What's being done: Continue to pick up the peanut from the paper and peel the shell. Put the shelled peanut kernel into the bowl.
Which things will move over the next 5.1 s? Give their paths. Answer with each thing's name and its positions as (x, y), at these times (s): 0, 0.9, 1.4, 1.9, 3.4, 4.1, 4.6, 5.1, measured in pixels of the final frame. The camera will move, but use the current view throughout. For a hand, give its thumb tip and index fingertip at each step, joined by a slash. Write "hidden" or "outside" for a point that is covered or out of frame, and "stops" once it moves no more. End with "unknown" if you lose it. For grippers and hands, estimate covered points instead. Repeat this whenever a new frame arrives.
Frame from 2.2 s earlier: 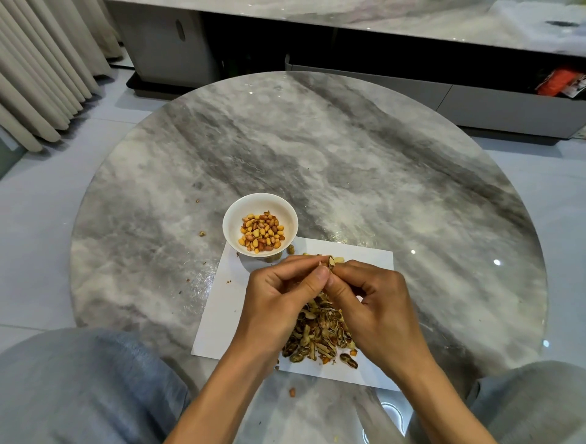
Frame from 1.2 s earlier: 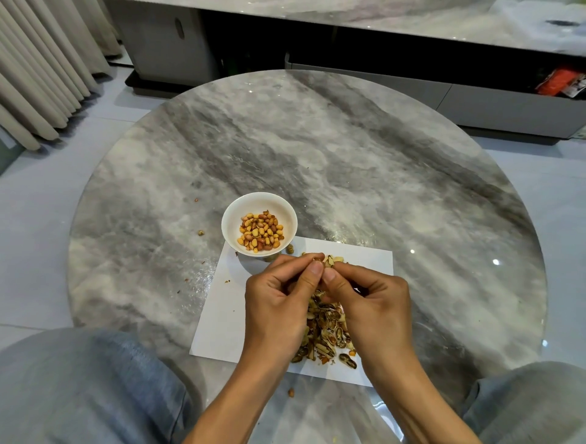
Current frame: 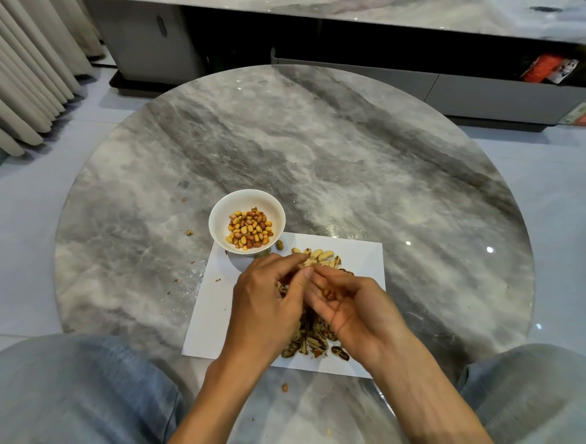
peanut in shell: hidden hidden hidden hidden hidden hidden (324, 257) (309, 261)
left hand: (307, 265)/(309, 249) (316, 279)/(324, 282) (292, 274)/(302, 261) (272, 279)/(272, 240) (308, 276)/(319, 273) (282, 282)/(290, 260) (263, 200)/(268, 186) (281, 277)/(279, 265)
right hand: (319, 279)/(306, 269) (321, 280)/(307, 269) (320, 280)/(307, 274) (323, 279)/(311, 273) (321, 267)/(297, 264) (335, 271)/(325, 266) (343, 263)/(337, 251) (311, 255)/(307, 252)

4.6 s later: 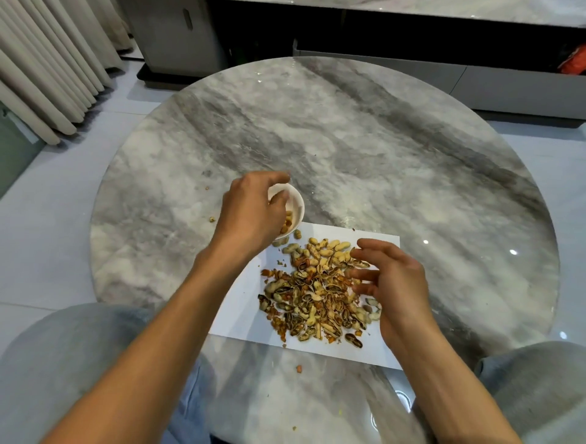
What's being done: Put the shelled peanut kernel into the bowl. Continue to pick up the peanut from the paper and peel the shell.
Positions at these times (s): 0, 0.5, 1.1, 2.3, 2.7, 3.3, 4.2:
peanut in shell: (342, 246) (326, 251) (328, 237) (327, 229) (331, 245) (328, 244) (327, 231)
left hand: (284, 189)/(289, 176) (299, 264)/(297, 252) (321, 247)/(327, 229) (328, 241)/(332, 217) (328, 253)/(333, 228) (328, 254)/(331, 230) (324, 240)/(328, 223)
right hand: (360, 253)/(354, 241) (328, 245)/(324, 242) (332, 248)/(319, 241) (328, 238)/(317, 226) (331, 248)/(326, 240) (331, 249)/(323, 241) (332, 243)/(320, 229)

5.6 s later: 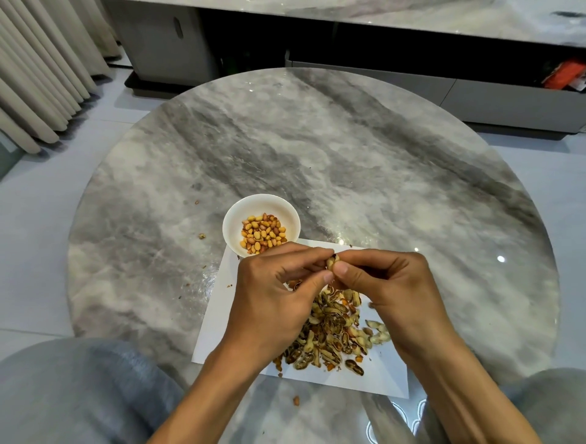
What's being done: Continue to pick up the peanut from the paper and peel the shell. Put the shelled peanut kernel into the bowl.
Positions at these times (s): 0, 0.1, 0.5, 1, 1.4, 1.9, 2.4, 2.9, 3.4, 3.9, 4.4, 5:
peanut in shell: hidden hidden hidden hidden hidden hidden hidden hidden hidden (316, 287) (328, 279) (330, 261)
left hand: (327, 271)/(332, 244) (328, 270)/(331, 243) (329, 266)/(331, 242) (323, 259)/(326, 248) (316, 258)/(320, 245) (328, 260)/(332, 246) (329, 272)/(341, 260) (300, 284)/(306, 278) (291, 288)/(289, 287) (277, 282)/(280, 276) (326, 278)/(333, 264) (328, 267)/(330, 254)
right hand: (334, 269)/(331, 258) (334, 269)/(331, 258) (336, 263)/(331, 256) (331, 256)/(329, 248) (337, 257)/(333, 248) (347, 253)/(334, 251) (331, 271)/(319, 266) (336, 296)/(328, 282) (284, 175)/(277, 190) (318, 287)/(314, 279) (327, 275)/(325, 285) (329, 265)/(311, 270)

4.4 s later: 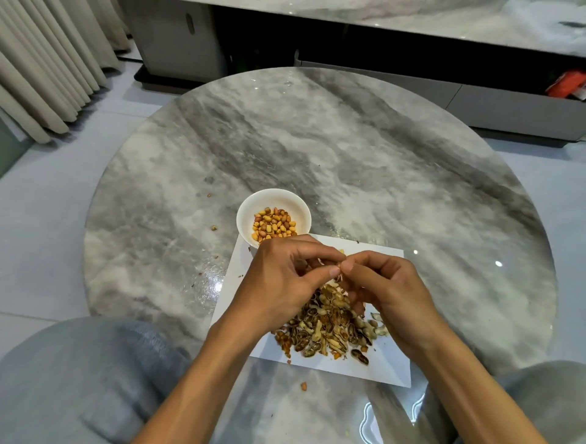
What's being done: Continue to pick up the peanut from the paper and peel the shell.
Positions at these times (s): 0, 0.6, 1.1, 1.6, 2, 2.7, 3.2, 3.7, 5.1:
peanut in shell: (340, 269) (344, 252) (349, 253) (348, 255) (349, 260) (348, 249) (346, 248) (344, 246) (345, 272)
left hand: (338, 268)/(345, 256) (342, 258)/(343, 245) (353, 257)/(353, 242) (345, 261)/(348, 243) (343, 259)/(351, 242) (347, 253)/(347, 234) (343, 254)/(346, 244) (343, 253)/(345, 242) (346, 272)/(351, 264)
right hand: (340, 266)/(337, 275) (343, 256)/(326, 260) (338, 257)/(328, 261) (352, 258)/(341, 269) (354, 264)/(343, 272) (350, 260)/(347, 242) (343, 258)/(342, 248) (353, 250)/(338, 252) (349, 264)/(343, 264)

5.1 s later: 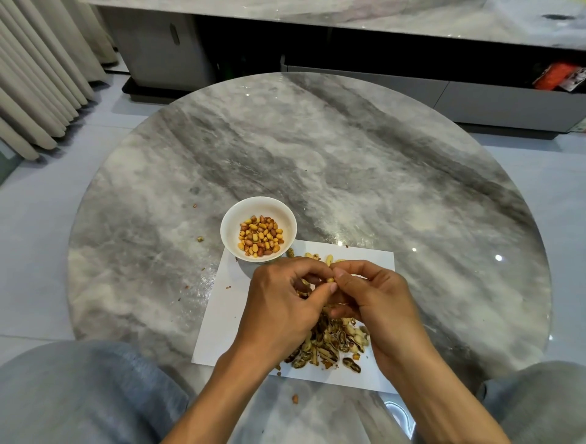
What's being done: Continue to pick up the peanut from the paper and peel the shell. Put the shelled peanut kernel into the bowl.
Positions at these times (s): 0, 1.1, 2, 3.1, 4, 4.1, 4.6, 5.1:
peanut in shell: hidden (338, 265) (336, 251) (332, 252) (306, 262) (303, 264) (292, 268) (295, 265)
left hand: (331, 280)/(335, 272) (302, 254)/(304, 244) (338, 267)/(337, 248) (330, 263)/(328, 233) (309, 286)/(319, 260) (306, 292)/(312, 261) (304, 273)/(312, 257) (293, 259)/(311, 253)
right hand: (334, 271)/(329, 272) (335, 262)/(336, 265) (334, 265)/(325, 256) (344, 258)/(332, 248) (344, 252)/(338, 249) (339, 256)/(335, 248) (322, 271)/(314, 269) (295, 303)/(287, 294)

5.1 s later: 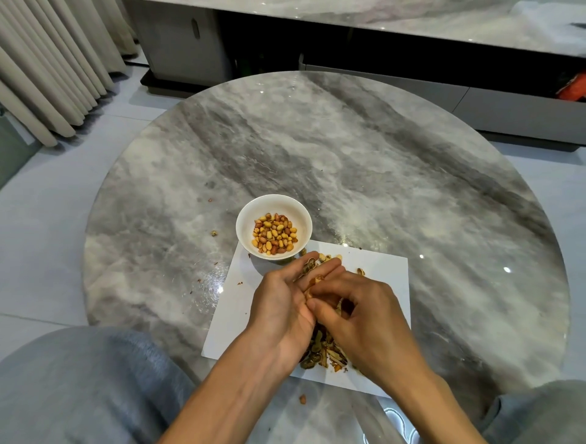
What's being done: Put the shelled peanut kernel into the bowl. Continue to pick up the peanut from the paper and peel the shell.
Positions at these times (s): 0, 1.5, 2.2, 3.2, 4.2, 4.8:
shelled peanut kernels: (309, 295) (308, 291) (313, 296) hidden hidden (271, 231)
left hand: (309, 259)/(327, 254) (309, 257)/(327, 250) (306, 256)/(332, 258) (295, 249)/(332, 256) (305, 252)/(317, 233) (285, 256)/(309, 252)
right hand: (309, 304)/(302, 294) (348, 260)/(347, 255) (328, 294)/(324, 297) (294, 293)/(303, 307) (351, 267)/(352, 292) (296, 177)/(269, 194)

